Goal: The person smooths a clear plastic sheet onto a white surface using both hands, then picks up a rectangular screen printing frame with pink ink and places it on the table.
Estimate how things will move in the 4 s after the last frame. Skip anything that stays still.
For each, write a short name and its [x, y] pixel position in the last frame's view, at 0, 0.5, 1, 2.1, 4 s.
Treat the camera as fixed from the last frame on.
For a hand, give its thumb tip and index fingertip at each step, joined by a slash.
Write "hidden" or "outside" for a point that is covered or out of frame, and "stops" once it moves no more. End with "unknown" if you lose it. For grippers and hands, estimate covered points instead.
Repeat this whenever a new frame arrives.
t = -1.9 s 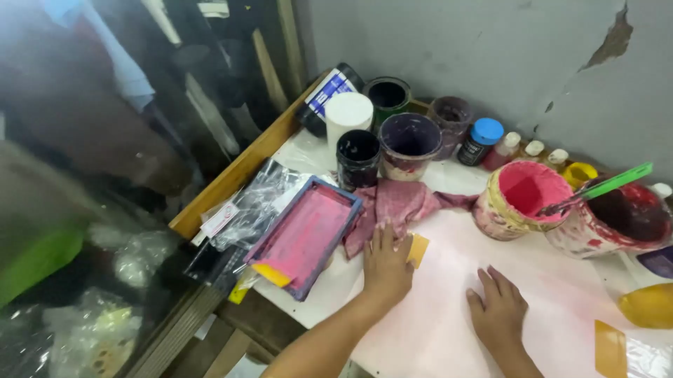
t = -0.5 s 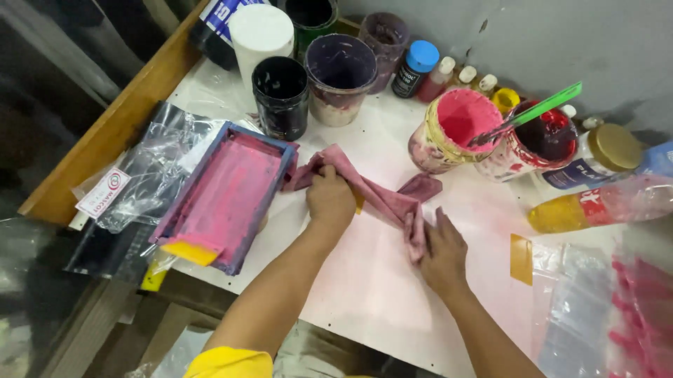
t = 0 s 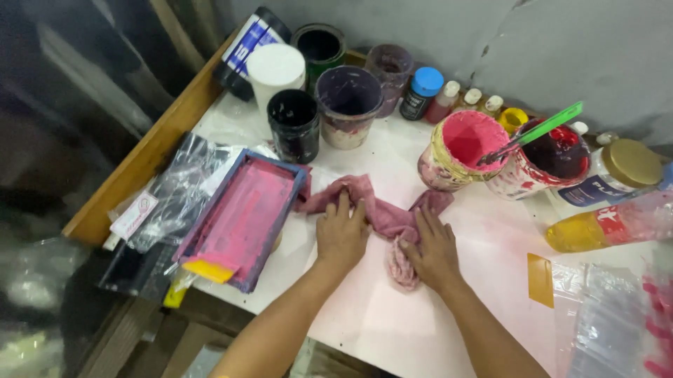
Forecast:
pink checkered rag: [383, 215] [406, 221] [454, 243] [369, 153] [392, 169]
left hand: [368, 229]/[360, 202] [371, 238]/[383, 225] [360, 275]/[360, 260] [377, 257]/[361, 229] unknown
right hand: [400, 243]/[416, 211] [424, 232]/[435, 218] [471, 275]/[474, 248] [371, 170]/[381, 145] [477, 374]/[439, 362]

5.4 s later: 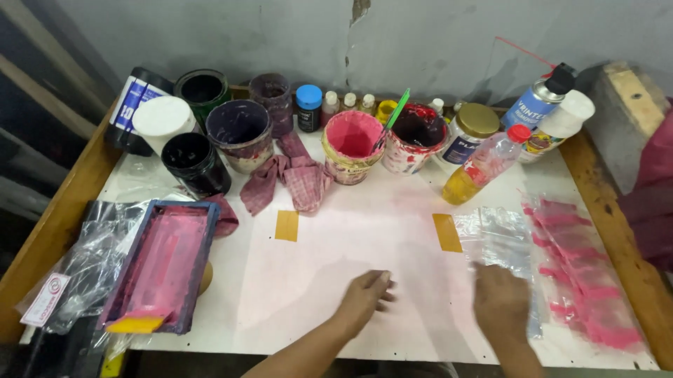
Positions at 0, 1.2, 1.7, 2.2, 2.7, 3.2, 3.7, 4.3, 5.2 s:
clear plastic sheet: [496, 252] [415, 283] [389, 276] [378, 258] [379, 256] [380, 258] [377, 253] [387, 252] [391, 253]
left hand: [384, 274]/[388, 275] [400, 284]/[385, 264] [329, 261]/[336, 259] [327, 226]/[310, 225] [316, 226]/[306, 218] [307, 232]/[308, 218] [307, 234]/[312, 224] [327, 245]/[331, 237] [325, 225]/[322, 229]
right hand: [483, 279]/[476, 268] [436, 301]/[454, 279] [443, 291]/[445, 283] [435, 292]/[433, 277] [436, 291]/[435, 281] [438, 290]/[435, 284] [428, 284]/[429, 281] [452, 277]/[448, 274] [450, 280]/[455, 263]

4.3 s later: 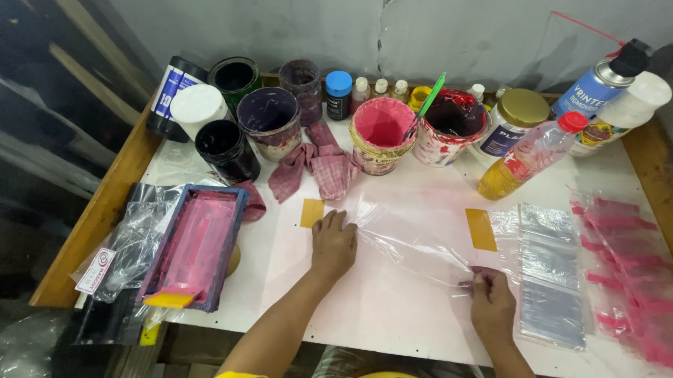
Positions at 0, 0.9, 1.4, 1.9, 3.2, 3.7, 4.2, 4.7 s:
clear plastic sheet: [410, 247] [415, 248] [402, 260] [404, 265] [401, 259] [399, 258] [394, 265] [392, 260]
left hand: [348, 235]/[353, 228] [347, 216]/[344, 220] [337, 242]/[331, 243] [340, 262]/[332, 260] [339, 241]/[326, 248] [324, 246]/[318, 252] [321, 251]/[316, 240] [318, 255]/[316, 239]
right hand: [480, 278]/[475, 274] [478, 281]/[484, 263] [473, 269]/[474, 247] [470, 270]/[485, 247] [471, 271]/[480, 252] [472, 268]/[480, 253] [473, 274]/[476, 259] [474, 272]/[478, 258]

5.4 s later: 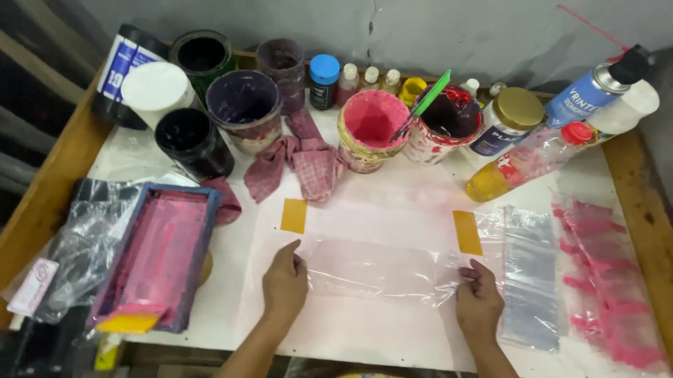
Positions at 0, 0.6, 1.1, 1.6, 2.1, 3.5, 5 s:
clear plastic sheet: [381, 271] [385, 268] [390, 272] [390, 271] [385, 275] [389, 275] [396, 276]
left hand: [299, 265]/[298, 243] [303, 266]/[300, 249] [306, 274]/[294, 254] [316, 264]/[307, 245] [308, 246]/[305, 244] [306, 248]/[306, 255] [330, 270]/[332, 269]
right hand: [465, 282]/[473, 262] [465, 270]/[475, 249] [486, 278]/[490, 263] [458, 283]/[459, 267] [456, 261]/[459, 261] [466, 270]/[468, 254] [381, 252]/[383, 255]

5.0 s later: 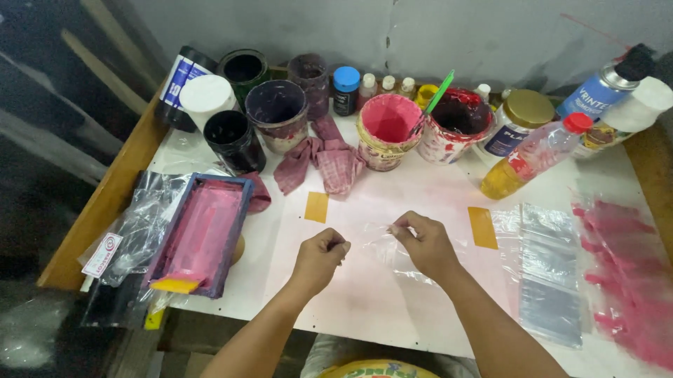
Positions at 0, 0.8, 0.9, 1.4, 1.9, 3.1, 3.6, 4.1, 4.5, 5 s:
clear plastic sheet: [405, 252] [411, 258] [411, 257] [402, 258] [375, 256] [399, 255] stops
left hand: [344, 247]/[346, 247] [352, 250]/[351, 248] [346, 248]/[345, 248] [350, 242]/[340, 228] [324, 227]/[327, 231] [330, 238]/[326, 238] [327, 242]/[325, 242] stops
right hand: [391, 231]/[392, 234] [375, 236]/[376, 236] [375, 235]/[376, 235] [365, 235]/[364, 235] [391, 253]/[386, 252] [463, 245]/[471, 234] [469, 266]/[485, 241] [478, 269]/[492, 245] [476, 269]/[488, 248] [476, 271]/[487, 250]

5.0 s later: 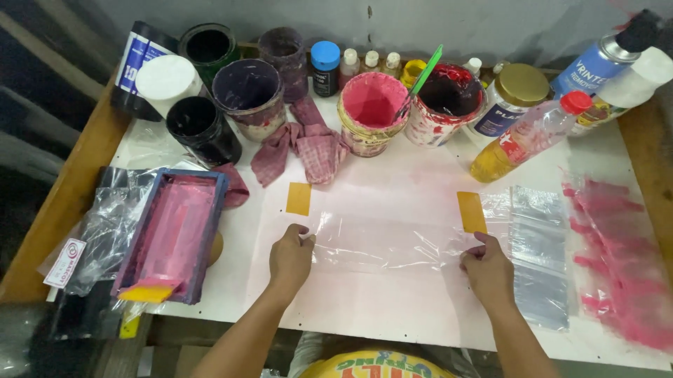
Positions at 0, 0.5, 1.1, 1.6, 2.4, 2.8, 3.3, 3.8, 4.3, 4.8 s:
left hand: [311, 240]/[307, 234] [305, 239]/[296, 225] [348, 295]/[336, 263] [329, 253]/[324, 237] [355, 263]/[344, 232] [344, 258]/[331, 228] [350, 256]/[330, 223] [354, 249]/[338, 218] [350, 244]/[338, 216] [339, 239]/[330, 213]
right hand: [466, 260]/[478, 238] [476, 245]/[486, 228] [421, 277]/[430, 247] [423, 282]/[432, 252] [422, 281]/[432, 251] [425, 282]/[439, 252] [414, 292]/[421, 258] [412, 304]/[425, 266] [414, 269]/[425, 237] [429, 259]/[448, 228]

